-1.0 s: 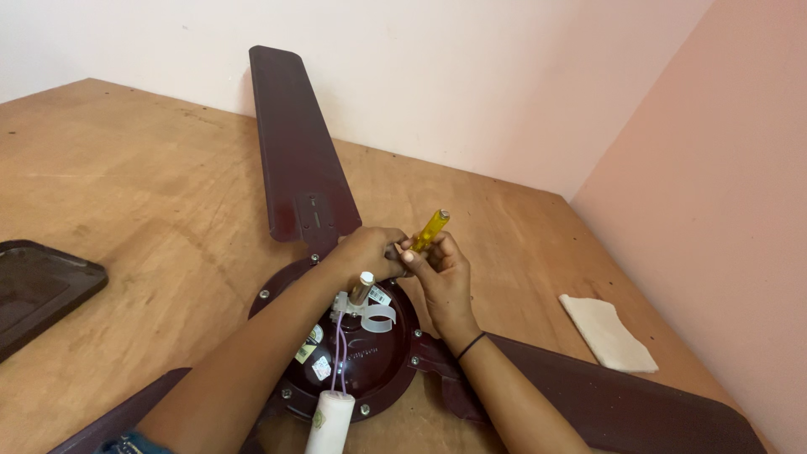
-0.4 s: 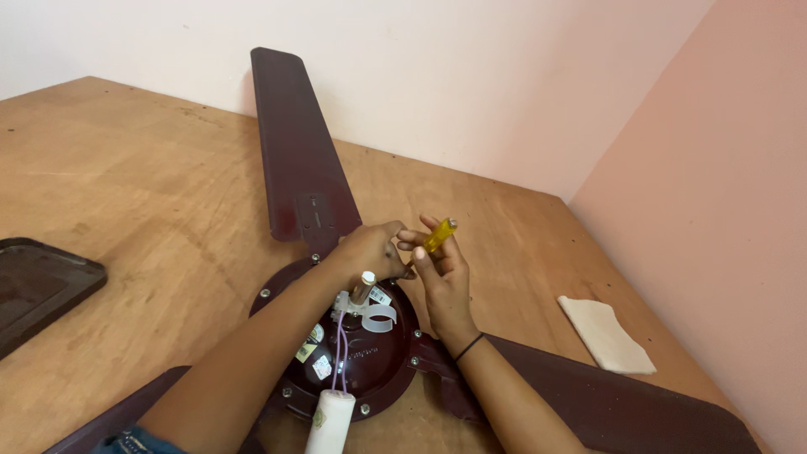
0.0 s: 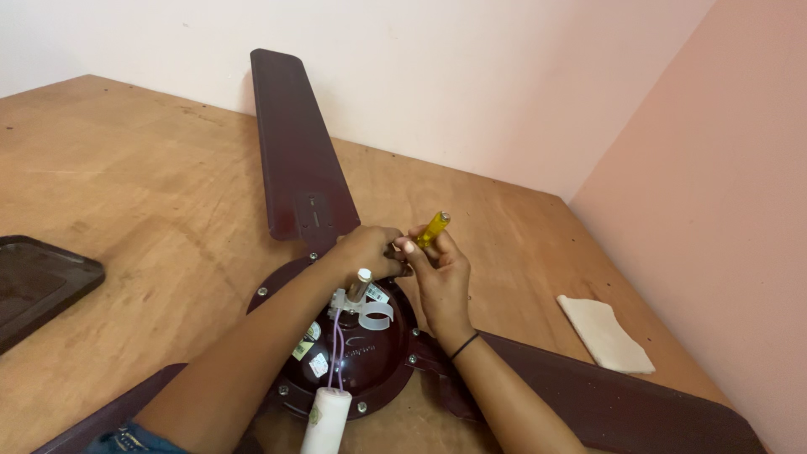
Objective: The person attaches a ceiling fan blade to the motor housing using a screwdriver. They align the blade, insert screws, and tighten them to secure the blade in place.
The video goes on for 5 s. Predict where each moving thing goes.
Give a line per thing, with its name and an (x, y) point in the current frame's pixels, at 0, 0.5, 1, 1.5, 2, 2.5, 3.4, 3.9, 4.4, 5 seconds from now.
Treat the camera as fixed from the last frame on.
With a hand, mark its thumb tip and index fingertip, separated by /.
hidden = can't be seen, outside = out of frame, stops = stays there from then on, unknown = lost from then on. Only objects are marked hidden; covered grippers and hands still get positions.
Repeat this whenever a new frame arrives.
yellow-handled screwdriver: (424, 241) (428, 243) (441, 242) (458, 239) (439, 273) (441, 281) (435, 279) stops
left hand: (408, 275)/(398, 255) (410, 275)/(398, 260) (410, 277)/(403, 252) (418, 268)/(407, 252) (415, 254)/(406, 254) (418, 214)/(420, 212) (443, 254)/(444, 240) (445, 260)/(444, 241) (442, 261)/(439, 242) (444, 263)/(437, 249)
right hand: (408, 245)/(410, 233) (416, 248)/(413, 230) (430, 241)/(427, 228) (446, 236)/(442, 222) (427, 274)/(422, 259) (429, 280)/(425, 267) (423, 281)/(422, 263) (421, 279)/(421, 269) (418, 281)/(415, 281) (418, 281)/(416, 283)

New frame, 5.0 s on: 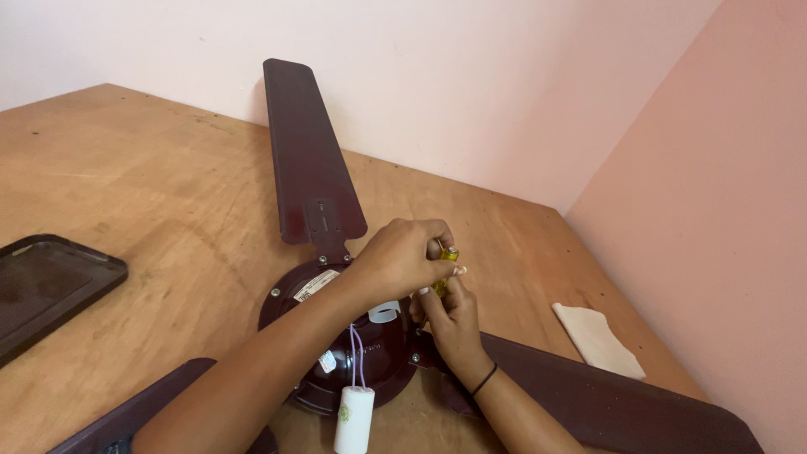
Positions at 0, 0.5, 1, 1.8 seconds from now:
right hand: (424, 285)/(421, 287) (433, 281)/(426, 282) (432, 281)/(426, 271) (430, 284)/(424, 282)

